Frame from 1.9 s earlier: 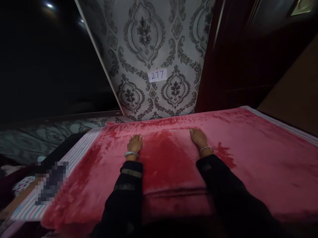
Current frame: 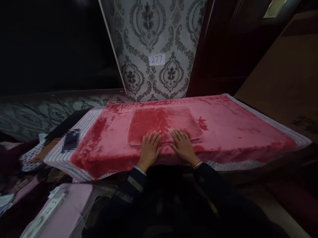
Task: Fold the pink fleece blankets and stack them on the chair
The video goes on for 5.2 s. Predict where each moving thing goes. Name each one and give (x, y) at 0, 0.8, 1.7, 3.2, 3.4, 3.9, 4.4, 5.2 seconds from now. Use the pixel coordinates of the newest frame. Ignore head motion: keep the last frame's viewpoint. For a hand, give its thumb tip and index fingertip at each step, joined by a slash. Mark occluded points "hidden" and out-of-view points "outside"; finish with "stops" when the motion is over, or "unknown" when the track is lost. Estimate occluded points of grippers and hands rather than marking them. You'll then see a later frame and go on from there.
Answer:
folded pink fleece blanket: (163, 126) (163, 119) (160, 136) (161, 131) stops
left hand: (161, 148)/(160, 137) (124, 126)/(126, 121) (135, 114)/(135, 116) (161, 120)/(160, 115) (156, 117)/(153, 114) (138, 115)/(138, 117) (142, 113)/(138, 109) (154, 139)/(148, 130)
right hand: (171, 144)/(170, 133) (201, 120)/(194, 114) (180, 111)/(181, 113) (161, 120)/(158, 116) (168, 116)/(168, 113) (182, 112)/(181, 112) (180, 109)/(181, 104) (171, 132)/(168, 126)

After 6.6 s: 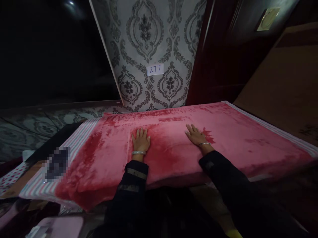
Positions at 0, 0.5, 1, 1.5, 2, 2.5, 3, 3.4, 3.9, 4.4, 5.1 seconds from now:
left hand: (148, 136)/(146, 129) (149, 134)/(146, 128) (156, 154)/(154, 144) (156, 154)/(154, 144) (148, 150)/(147, 139) (150, 153)/(148, 143) (151, 153)/(149, 143) (150, 154)/(149, 144) (151, 153)/(149, 144) (147, 155)/(147, 144) (154, 163)/(150, 151)
right hand: (185, 131)/(186, 125) (172, 147)/(169, 137) (179, 154)/(179, 144) (212, 150)/(208, 142) (154, 145)/(149, 134) (181, 133)/(182, 126) (164, 128)/(163, 119) (144, 136)/(145, 128) (192, 126)/(193, 123) (153, 162)/(149, 149) (212, 155)/(215, 144)

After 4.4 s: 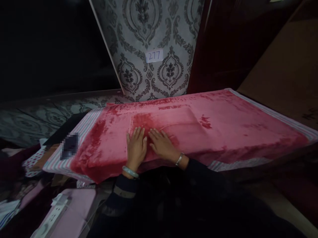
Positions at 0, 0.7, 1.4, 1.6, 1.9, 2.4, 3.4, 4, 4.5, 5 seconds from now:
left hand: (145, 139)/(145, 129) (152, 146)/(149, 136) (151, 146)/(149, 137) (149, 147)/(148, 138) (151, 122)/(151, 115) (153, 120)/(149, 115) (143, 154)/(140, 141) (132, 162)/(133, 144) (126, 146)/(132, 135) (130, 134)/(133, 128)
right hand: (151, 145)/(147, 134) (205, 138)/(210, 129) (186, 135)/(187, 127) (194, 129)/(194, 122) (163, 116)/(161, 108) (161, 121)/(160, 115) (160, 120)/(160, 114) (200, 148)/(203, 131) (206, 142)/(208, 127) (201, 127)/(198, 123)

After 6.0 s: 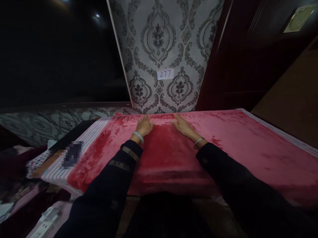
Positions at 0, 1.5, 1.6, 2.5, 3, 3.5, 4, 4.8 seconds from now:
left hand: (153, 123)/(151, 118) (164, 154)/(161, 143) (171, 167)/(169, 152) (172, 173)/(171, 157) (169, 169)/(171, 156) (165, 159)/(166, 149) (154, 159)/(152, 148) (154, 134)/(155, 128)
right hand: (172, 121)/(173, 114) (173, 131)/(172, 123) (161, 136)/(158, 127) (166, 125)/(166, 124) (176, 136)/(175, 129) (172, 150)/(170, 140) (195, 157)/(195, 147) (178, 131)/(178, 123)

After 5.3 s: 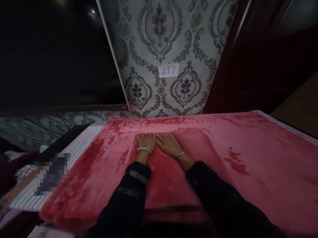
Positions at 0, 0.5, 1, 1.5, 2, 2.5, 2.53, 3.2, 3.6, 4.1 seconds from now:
left hand: (154, 137)/(153, 137) (150, 135)/(150, 136) (161, 134)/(158, 128) (153, 137)/(149, 134) (146, 148)/(141, 139) (169, 178)/(166, 161) (167, 178)/(163, 162) (130, 198)/(130, 178) (130, 197)/(134, 177) (126, 198)/(128, 183)
right hand: (157, 143)/(155, 137) (188, 135)/(189, 131) (189, 135)/(190, 132) (189, 135)/(190, 131) (189, 136)/(190, 130) (180, 176)/(178, 160) (184, 175)/(183, 160) (228, 195)/(237, 172) (229, 199)/(225, 175) (234, 200)/(224, 177)

